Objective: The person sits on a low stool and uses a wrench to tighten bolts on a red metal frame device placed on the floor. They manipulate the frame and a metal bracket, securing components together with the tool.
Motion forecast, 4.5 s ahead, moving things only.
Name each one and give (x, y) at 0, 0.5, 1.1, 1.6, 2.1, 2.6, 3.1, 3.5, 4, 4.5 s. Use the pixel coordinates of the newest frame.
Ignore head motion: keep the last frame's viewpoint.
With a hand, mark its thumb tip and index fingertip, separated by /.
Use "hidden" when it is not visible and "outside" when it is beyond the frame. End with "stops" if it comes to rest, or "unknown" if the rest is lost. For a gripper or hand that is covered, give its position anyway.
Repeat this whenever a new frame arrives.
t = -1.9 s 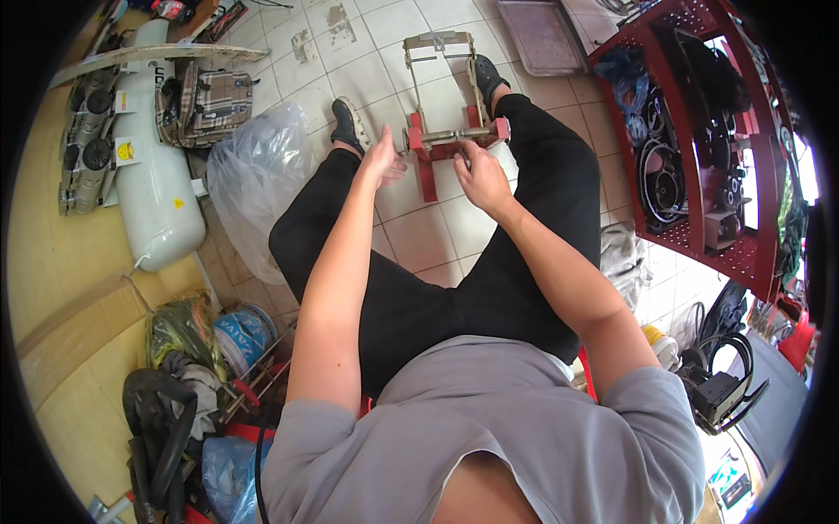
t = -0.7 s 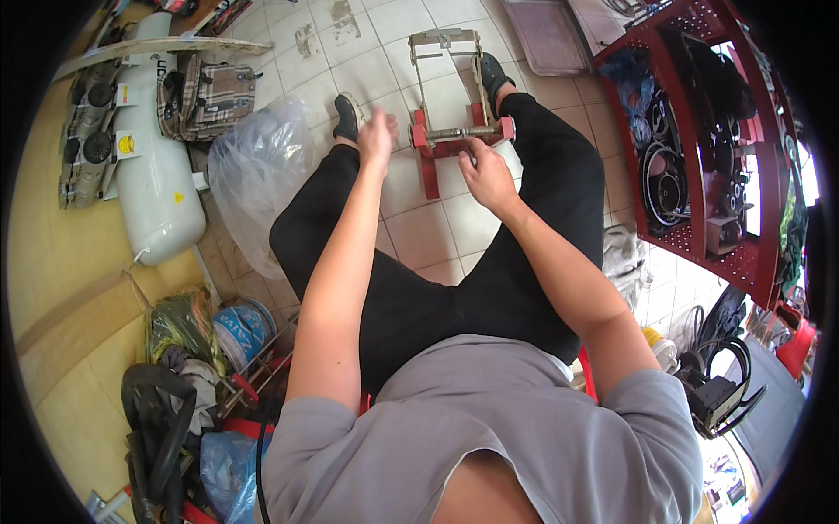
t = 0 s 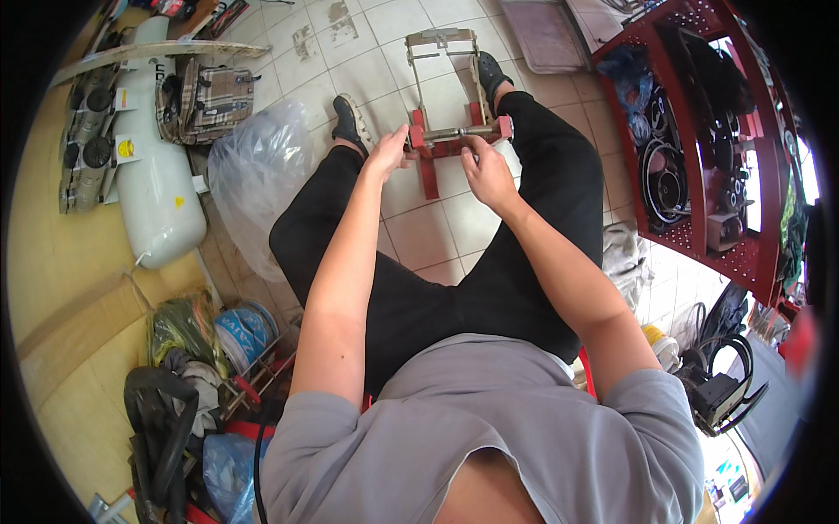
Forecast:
silver combination wrench: (472, 152) (471, 148) hidden hidden hidden hidden hidden hidden (511, 57) (513, 55)
left hand: (405, 125)/(415, 137) (406, 123)/(419, 135) (404, 126)/(406, 140) (405, 130)/(413, 138) (398, 129)/(407, 141) (399, 128)/(408, 139) (393, 119)/(394, 135) (376, 100)/(359, 111) (416, 128)/(417, 137) (420, 130)/(422, 143)
right hand: (466, 149)/(466, 141) (466, 140)/(467, 141) (513, 111)/(517, 118) (508, 111)/(507, 122) (505, 113)/(504, 125) (506, 113)/(502, 136) (497, 124)/(488, 147) (472, 124)/(474, 144) (480, 57)/(490, 66) (483, 59)/(492, 66)

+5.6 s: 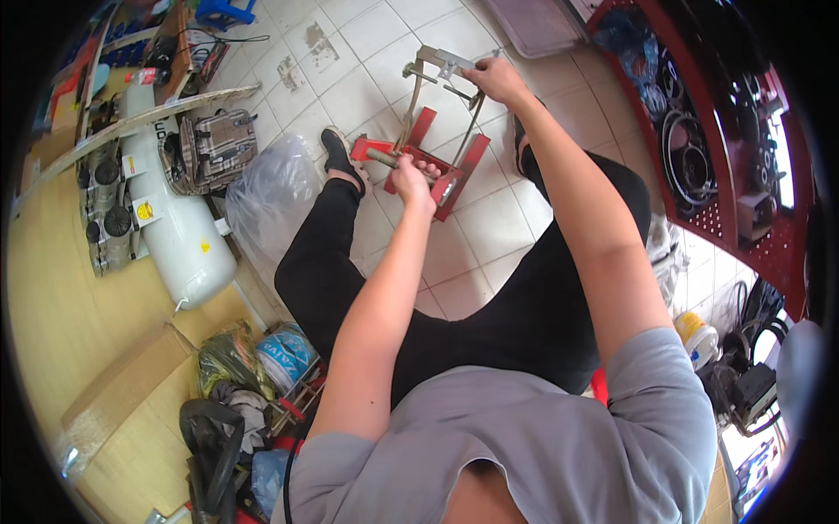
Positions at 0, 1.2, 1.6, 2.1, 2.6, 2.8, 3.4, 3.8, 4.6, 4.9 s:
red metal wheel-truing stand: (433, 134) (426, 109) (421, 113) (421, 119) (408, 124) (411, 124) stops
silver combination wrench: (493, 55) hidden hidden (502, 171) (459, 101) (458, 103) (500, 127) (508, 136) (445, 218) (443, 205)
left hand: (402, 154)/(412, 160) (379, 84)/(369, 102) (393, 75)/(382, 94) (379, 99)/(366, 92) (425, 203)/(405, 170) (418, 207)/(404, 181) (422, 175)/(431, 186) (425, 175)/(432, 182) (424, 201)/(433, 201) (437, 190)/(435, 184)
right hand: (463, 73)/(474, 77) (470, 141)/(461, 159) (454, 170)/(452, 193) (485, 196)/(510, 208) (438, 141)/(447, 123) (443, 141)/(448, 128) (493, 133)/(498, 147) (513, 123)/(515, 113) (433, 214)/(441, 215) (445, 220)/(452, 207)

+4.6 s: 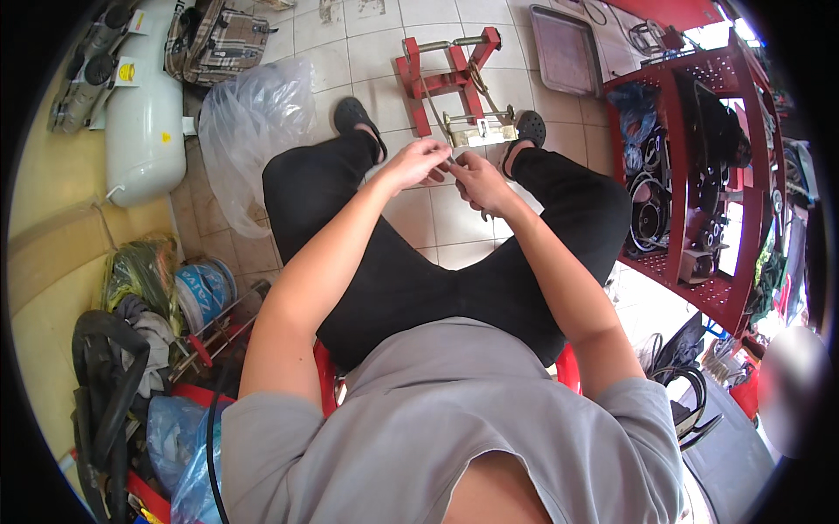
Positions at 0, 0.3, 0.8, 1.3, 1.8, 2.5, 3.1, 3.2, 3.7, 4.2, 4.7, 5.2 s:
silver combination wrench: (459, 173) (456, 164) (457, 156) (446, 158) (457, 159) (456, 175) (454, 173) (453, 164) (446, 118) (464, 175) (456, 172) (459, 140)
right hand: (453, 164)/(455, 170) (458, 175)/(464, 168) (464, 164)/(472, 167) (448, 184)/(453, 161) (454, 182)/(458, 162) (457, 197)/(464, 201) (455, 197)/(464, 200) (455, 180)/(468, 184) (425, 88)/(433, 81) (468, 196)/(475, 191) (453, 184)/(456, 183) (467, 138)/(471, 133)

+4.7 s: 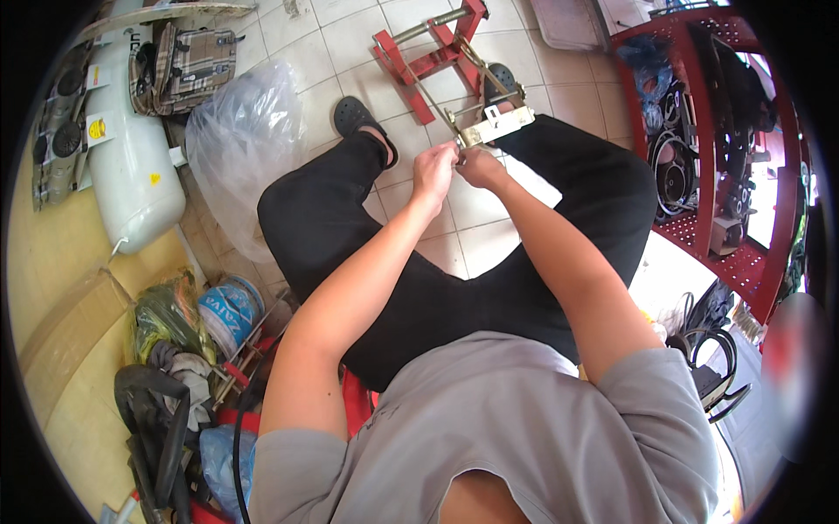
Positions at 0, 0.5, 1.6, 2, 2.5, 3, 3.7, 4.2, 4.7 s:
silver combination wrench: (461, 157) (456, 138) (479, 141) (453, 146) (451, 145) (460, 178) (460, 171) (464, 177) (467, 177)
right hand: (460, 172)/(463, 169) (465, 135)/(469, 127) (497, 134)/(493, 126) (516, 126)/(520, 102) (504, 131)/(513, 111) (503, 130)/(514, 111) (505, 136)/(523, 119) (465, 142)/(461, 143) (465, 143)/(464, 150)

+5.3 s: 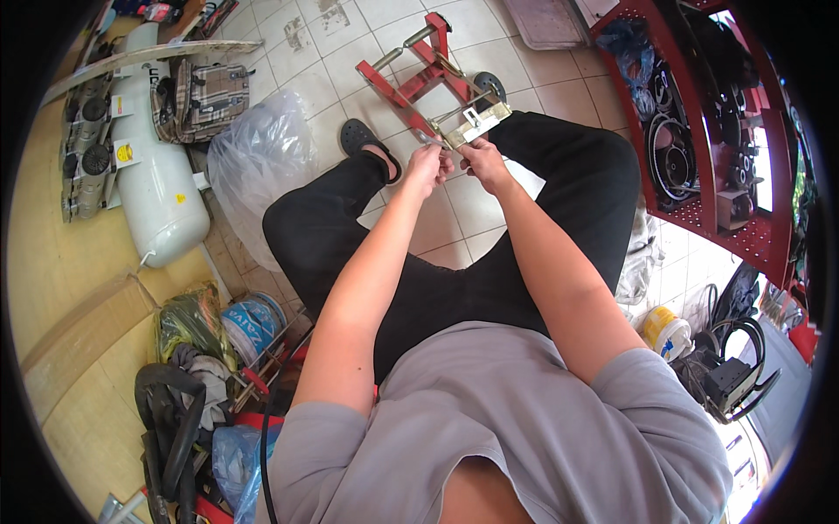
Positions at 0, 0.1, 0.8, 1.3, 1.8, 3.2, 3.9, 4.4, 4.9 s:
silver combination wrench: (425, 139) (416, 124) (436, 142) (434, 145) (433, 150) (451, 204) hidden hidden (421, 197)
left hand: (436, 136)/(446, 155) (436, 138)/(448, 155) (435, 141)/(440, 143) (441, 143)/(441, 142) (442, 142)/(432, 140) (440, 138)/(446, 153) (441, 140)/(439, 146) stops

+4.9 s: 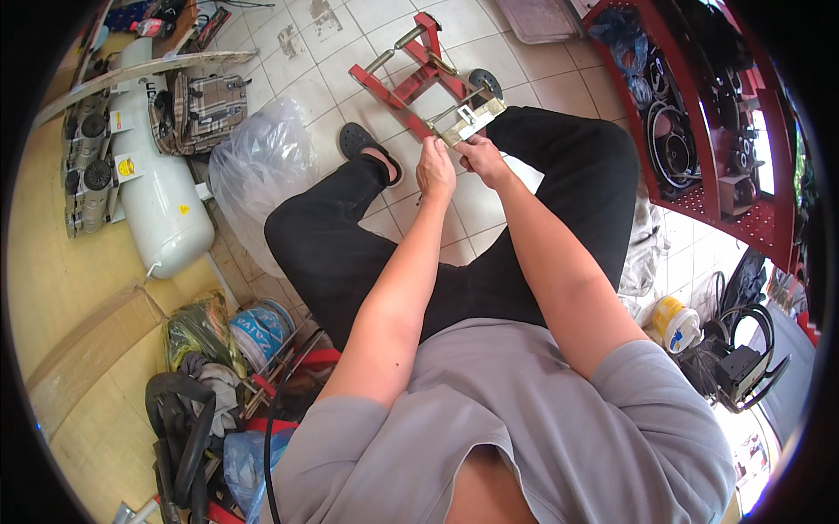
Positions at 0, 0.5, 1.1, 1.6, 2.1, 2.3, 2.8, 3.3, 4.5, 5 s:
silver combination wrench: (421, 198) (451, 216) (437, 177) (432, 181) (446, 182) (446, 179) (458, 179) (460, 179) (452, 165) (447, 161)
left hand: (439, 140)/(438, 142) (451, 181)/(453, 177) (439, 153)/(441, 150) (435, 153)/(431, 148) (441, 149)/(440, 146) (450, 152)/(441, 145) (446, 156)/(435, 145) (431, 139)/(442, 147) (443, 158)/(470, 172) (443, 155)/(455, 162)

